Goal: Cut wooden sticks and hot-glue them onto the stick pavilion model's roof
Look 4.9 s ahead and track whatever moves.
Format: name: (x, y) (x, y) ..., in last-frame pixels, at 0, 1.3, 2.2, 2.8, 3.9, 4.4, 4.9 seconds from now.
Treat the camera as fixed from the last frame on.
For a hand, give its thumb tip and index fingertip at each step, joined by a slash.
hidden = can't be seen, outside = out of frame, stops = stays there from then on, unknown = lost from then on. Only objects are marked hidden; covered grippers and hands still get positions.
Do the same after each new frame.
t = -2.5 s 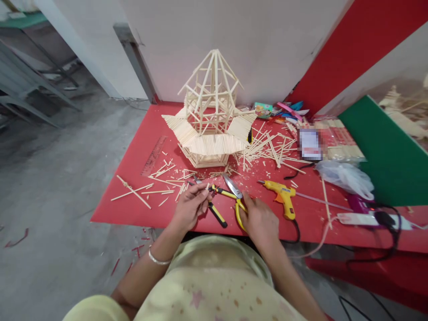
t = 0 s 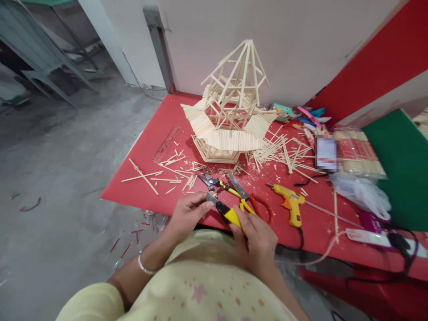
yellow utility knife: (228, 213) (228, 213) (225, 213) (226, 213) (220, 192) (223, 187) (227, 192)
short wooden stick: (205, 202) (205, 197) hidden hidden (198, 190) (213, 187) (235, 146)
left hand: (212, 203)/(213, 207) (212, 199)/(212, 199) (209, 204)/(210, 206) (208, 202)/(209, 208) (199, 192)/(201, 189) (213, 172)/(213, 172) (224, 140)/(219, 142)
right hand: (235, 225)/(236, 208) (233, 225)/(233, 207) (231, 226)/(232, 209) (232, 224)/(234, 207) (222, 202)/(226, 189) (215, 202)/(212, 201) (233, 158)/(224, 163)

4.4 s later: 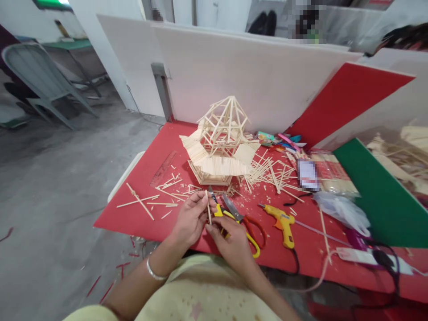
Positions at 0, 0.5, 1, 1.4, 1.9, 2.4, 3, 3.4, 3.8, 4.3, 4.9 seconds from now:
short wooden stick: (209, 210) (227, 174) (228, 136) (229, 130) (232, 128) (223, 135) (212, 151) (219, 145) (225, 140) (228, 129) (229, 128)
left hand: (209, 197)/(209, 196) (218, 170)/(214, 171) (227, 110)/(212, 110) (236, 112)/(214, 105) (234, 112)/(218, 103) (231, 104)/(216, 111) (218, 134)/(209, 143) (211, 120)/(202, 131) (234, 121)/(222, 128) (234, 110)/(218, 105) (237, 111)/(220, 102)
right hand: (211, 225)/(208, 225) (226, 185)/(218, 189) (225, 145)/(219, 146) (224, 140)/(219, 141) (225, 145)/(223, 144) (220, 148)/(217, 154) (219, 153)/(209, 147) (193, 219)/(207, 225) (222, 152)/(216, 156) (224, 139)/(219, 147) (225, 138)/(220, 147)

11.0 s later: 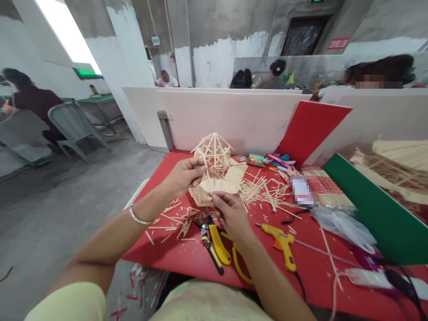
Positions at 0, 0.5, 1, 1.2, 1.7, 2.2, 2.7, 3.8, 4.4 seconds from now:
short wooden stick: (208, 176) (207, 178) (193, 210) (185, 207) hidden hidden hidden hidden hidden
long wooden stick: hidden hidden hidden hidden (240, 203) (241, 206) (212, 182) (211, 166) (210, 169)
left hand: (210, 168)/(208, 169) (209, 172)/(210, 170) (194, 200)/(188, 205) (188, 202)/(184, 203) (186, 207)/(184, 206) (193, 194)/(194, 196) (204, 144)/(200, 144) (211, 141)/(207, 145) (215, 144)/(207, 142)
right hand: (212, 196)/(211, 196) (213, 199)/(212, 198) (217, 225)/(215, 231) (233, 221)/(234, 223) (242, 199)/(244, 202) (241, 209)/(240, 214) (210, 188)/(212, 192) (209, 179)/(210, 183) (208, 177)/(210, 181)

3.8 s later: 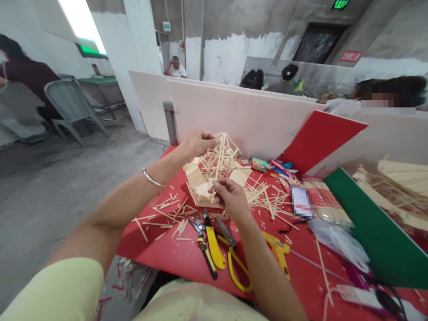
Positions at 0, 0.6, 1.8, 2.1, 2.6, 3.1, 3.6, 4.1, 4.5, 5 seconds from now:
yellow utility knife: (213, 242) (213, 242) (213, 242) (213, 242) (210, 232) (212, 248) (211, 259) (219, 260) (207, 263) (207, 264)
long wooden stick: (218, 168) (217, 171) (211, 188) (198, 216) (192, 228) (192, 234) (190, 245) (187, 246) (185, 247) (185, 249)
left hand: (221, 141)/(216, 145) (224, 145)/(216, 141) (216, 155)/(211, 160) (202, 195)/(204, 194) (198, 226)/(201, 229) (198, 233)/(200, 240) (197, 244)/(194, 257) unknown
right hand: (215, 182)/(215, 185) (214, 179)/(214, 184) (208, 193)/(208, 193) (208, 232)/(203, 231) (207, 235)/(215, 232) (212, 258)/(215, 239) (211, 268)/(213, 249) (219, 272)/(220, 248) (208, 274)/(208, 250) (208, 274)/(208, 251)

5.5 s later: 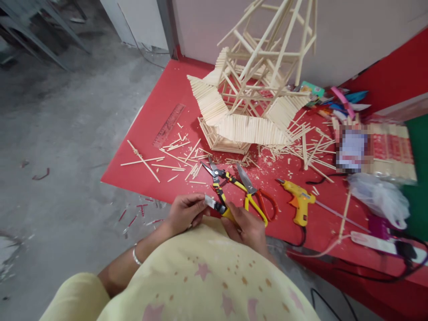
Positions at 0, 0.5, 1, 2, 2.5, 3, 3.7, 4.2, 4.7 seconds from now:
left hand: (212, 201)/(211, 207) (201, 199)/(204, 202) (209, 198)/(207, 206) (213, 200)/(212, 201) (214, 200)/(214, 201) (203, 206)/(202, 207) (205, 199)/(205, 205) (207, 202)/(207, 205) (209, 200)/(207, 208)

